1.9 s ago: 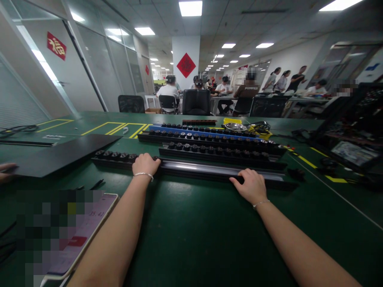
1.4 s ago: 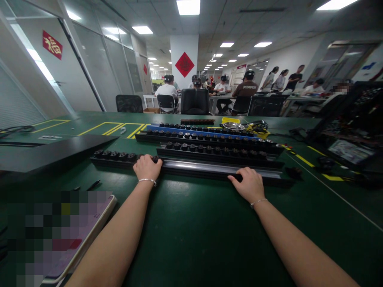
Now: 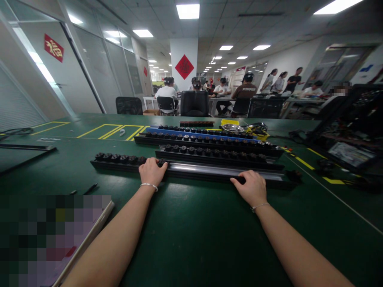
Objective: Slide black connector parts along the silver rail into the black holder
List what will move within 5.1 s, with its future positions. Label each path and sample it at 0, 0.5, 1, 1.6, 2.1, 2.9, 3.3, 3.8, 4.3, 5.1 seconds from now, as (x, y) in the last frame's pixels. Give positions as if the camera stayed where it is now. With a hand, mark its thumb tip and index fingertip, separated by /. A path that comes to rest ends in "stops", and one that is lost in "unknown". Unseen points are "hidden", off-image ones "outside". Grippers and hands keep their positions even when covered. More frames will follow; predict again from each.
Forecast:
small black connector part: (160, 163) (163, 163) (163, 163) (167, 164) (170, 164) (175, 164) (178, 164) (180, 164) (182, 165) (186, 165)
left hand: (166, 163)/(159, 162) (168, 163)/(161, 163) (168, 163)/(162, 164) (172, 164)/(166, 165) (173, 166)/(169, 164) (176, 167)/(172, 166) (177, 167)/(174, 166) (178, 167)/(176, 167) (178, 168)/(178, 169) (178, 171)/(179, 169)

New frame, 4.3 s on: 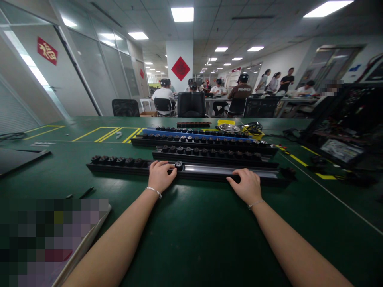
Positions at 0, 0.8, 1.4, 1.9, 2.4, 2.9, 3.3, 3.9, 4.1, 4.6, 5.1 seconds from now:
small black connector part: (179, 165) (183, 166) (185, 166) (187, 166) (189, 166) (191, 165) (193, 165) (196, 166) (196, 165) (199, 165) (201, 166)
left hand: (175, 168)/(175, 169) (175, 172)/(176, 170) (176, 174)/(179, 169) (178, 176)/(181, 169) (180, 178)/(183, 170) stops
right hand: (229, 178)/(233, 175) (229, 178)/(233, 176) (230, 178)/(233, 176) (231, 178)/(232, 176) (207, 173)/(208, 170) (189, 167)/(192, 164) (190, 167)/(193, 164) (192, 167)/(194, 164) (193, 167)/(195, 165) (196, 167)/(198, 165) (197, 167)/(199, 165)

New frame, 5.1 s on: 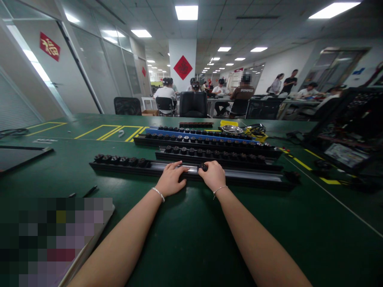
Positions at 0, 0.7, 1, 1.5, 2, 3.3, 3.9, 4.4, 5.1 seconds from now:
small black connector part: (205, 167) (209, 167) (210, 168) (211, 168) (212, 168) (215, 169) (218, 169) (222, 169) (225, 170)
right hand: (201, 168)/(203, 167) (205, 169)/(207, 167) (206, 169)/(208, 168) (207, 169)/(209, 168) (208, 170)/(209, 168) (212, 170)/(215, 168) (215, 171)/(218, 169) (219, 171)/(222, 169) (222, 172)/(224, 170)

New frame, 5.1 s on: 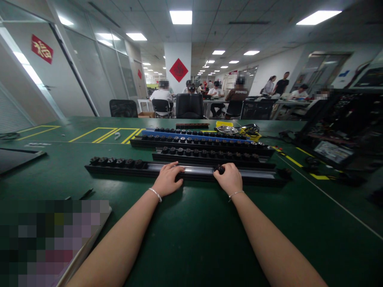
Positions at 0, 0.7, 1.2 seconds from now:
small black connector part: (221, 169) (227, 170) (230, 169)
right hand: (218, 171)/(220, 169) (224, 171)/(226, 169) (227, 171)/(229, 169)

